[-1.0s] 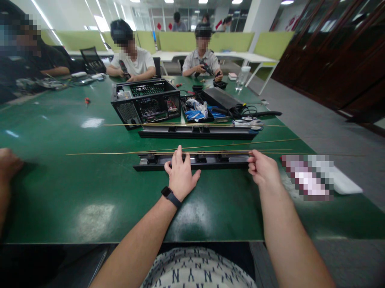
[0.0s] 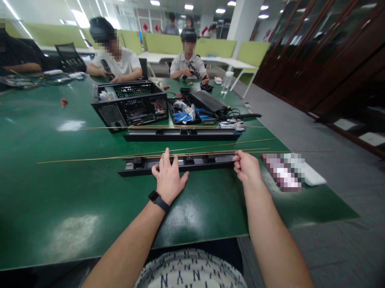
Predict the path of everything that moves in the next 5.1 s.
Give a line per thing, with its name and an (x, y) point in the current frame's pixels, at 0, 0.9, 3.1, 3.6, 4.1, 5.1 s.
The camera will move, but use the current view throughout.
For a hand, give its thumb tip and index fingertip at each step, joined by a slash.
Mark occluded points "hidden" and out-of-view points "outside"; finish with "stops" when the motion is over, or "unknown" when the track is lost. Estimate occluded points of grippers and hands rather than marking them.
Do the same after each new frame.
thin brass rod: (236, 153) (263, 153) hidden (257, 131) (190, 137) (176, 145)
right hand: (238, 150)/(238, 153) (267, 153)/(267, 153) unknown

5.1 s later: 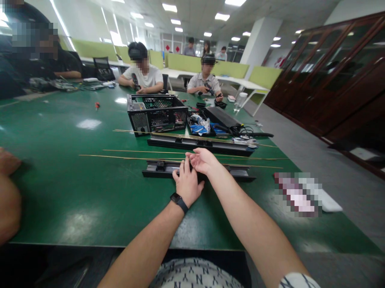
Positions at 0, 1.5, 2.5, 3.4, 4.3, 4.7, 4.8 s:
thin brass rod: (192, 154) (203, 160) stops
right hand: (192, 150)/(188, 148) (246, 162)/(243, 168) (237, 164)/(237, 166) stops

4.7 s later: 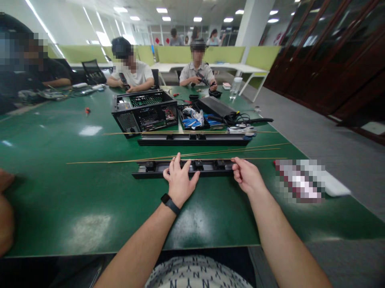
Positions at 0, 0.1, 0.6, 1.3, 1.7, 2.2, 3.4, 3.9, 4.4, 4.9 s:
left hand: (196, 172)/(191, 162) (196, 170)/(192, 162) (194, 168)/(193, 164) (195, 168)/(194, 164) (195, 168)/(195, 165) (195, 168)/(195, 165) (195, 169)/(193, 165) (195, 170)/(192, 169) stops

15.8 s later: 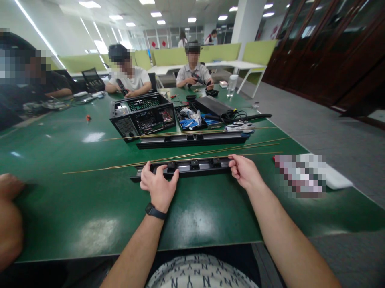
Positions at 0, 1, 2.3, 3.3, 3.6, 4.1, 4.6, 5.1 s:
thin brass rod: (173, 162) (173, 161) (175, 162) (174, 161) (176, 161) (180, 160) (185, 160) (189, 159)
right hand: (231, 154)/(230, 156) (231, 155)/(230, 156) (232, 155)/(230, 156) (230, 154)/(230, 156) (230, 153)/(231, 156) (235, 153)/(236, 155) (240, 154)/(240, 155) (244, 154)/(243, 154)

